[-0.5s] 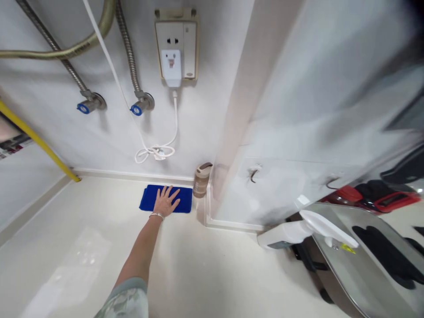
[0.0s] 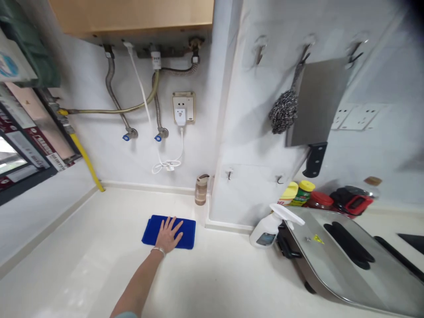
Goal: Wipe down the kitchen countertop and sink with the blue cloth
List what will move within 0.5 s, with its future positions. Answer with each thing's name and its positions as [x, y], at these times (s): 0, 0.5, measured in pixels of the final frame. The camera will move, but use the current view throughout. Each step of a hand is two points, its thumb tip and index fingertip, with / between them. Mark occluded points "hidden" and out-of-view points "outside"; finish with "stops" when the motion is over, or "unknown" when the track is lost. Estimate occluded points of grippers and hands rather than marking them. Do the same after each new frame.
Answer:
blue cloth: [170, 232] [167, 288]
left hand: [181, 233]/[183, 222] [181, 292]/[185, 270]

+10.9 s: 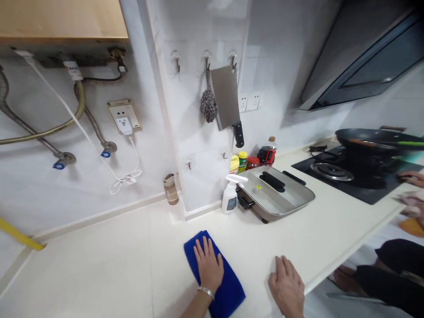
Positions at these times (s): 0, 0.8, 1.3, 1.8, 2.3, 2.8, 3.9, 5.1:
blue cloth: [214, 274] [219, 278] [249, 270] [295, 264] [298, 263] [262, 264] [217, 267] [245, 269]
left hand: [217, 256]/[209, 238] [182, 249]/[175, 238] [183, 247]/[176, 237] [184, 247]/[176, 237] [184, 246]/[176, 236] [183, 246]/[176, 237] [208, 281]/[218, 269] [180, 240]/[174, 231]
right hand: [276, 274]/[277, 259] [217, 267]/[207, 250] [241, 264]/[231, 247] [286, 247]/[285, 234] [291, 243]/[291, 231] [261, 250]/[270, 242] [238, 270]/[234, 254] [236, 259]/[242, 243]

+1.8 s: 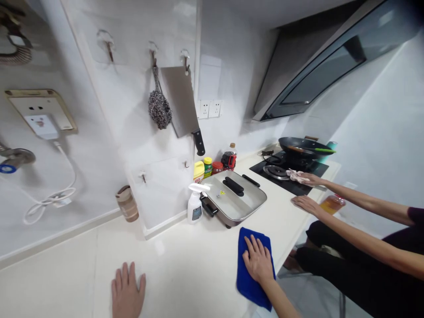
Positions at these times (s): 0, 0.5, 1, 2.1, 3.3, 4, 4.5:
blue cloth: [255, 268] [257, 266] [226, 276] [180, 296] [210, 288] [253, 256] [260, 257]
left hand: [141, 279]/[133, 266] [142, 277]/[133, 264] [140, 278]/[132, 266] outside/[180, 300] [137, 270]/[130, 259] [139, 267]/[130, 257] [141, 265]/[132, 256]
right hand: [247, 253]/[246, 238] [251, 246]/[251, 234] [225, 261]/[233, 250] [203, 291]/[199, 273] [201, 278]/[207, 258] [241, 252]/[247, 237] [250, 254]/[253, 238]

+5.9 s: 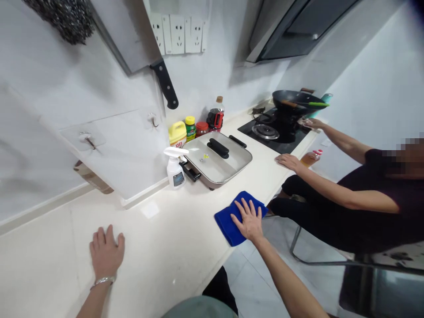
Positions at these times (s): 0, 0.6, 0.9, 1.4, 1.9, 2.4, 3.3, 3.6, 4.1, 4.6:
blue cloth: [240, 217] [237, 214] [225, 234] [205, 257] [202, 266] outside outside [139, 311] [147, 241] [149, 219]
left hand: [120, 234]/[110, 226] [119, 237]/[109, 229] [125, 250]/[125, 238] [206, 278]/[204, 255] [201, 288]/[194, 265] outside outside/[132, 306] [160, 281]/[145, 268] [165, 227]/[153, 217] [165, 209]/[163, 197]
right hand: [233, 215]/[236, 202] [229, 212]/[234, 200] [216, 232]/[222, 217] [204, 254]/[206, 236] [216, 258]/[212, 240] [211, 274]/[201, 263] [225, 235]/[216, 228] [225, 235]/[215, 227] [224, 235]/[214, 224] [223, 231]/[216, 221]

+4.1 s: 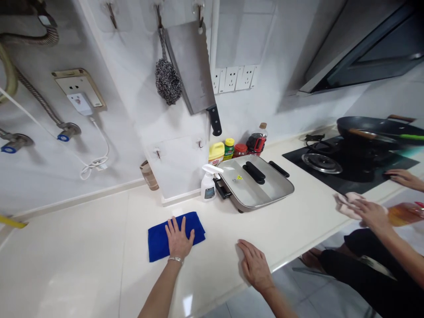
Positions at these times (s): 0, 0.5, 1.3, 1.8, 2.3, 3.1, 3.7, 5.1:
blue cloth: [176, 236] [180, 219] [189, 240] [203, 278] [187, 295] [153, 268] [137, 239] [140, 213]
left hand: [191, 230]/[184, 218] [194, 214]/[194, 204] [206, 239]/[205, 224] [223, 280]/[223, 259] [207, 296]/[211, 275] [169, 255]/[167, 240] [154, 226]/[150, 215] [156, 208]/[154, 199]

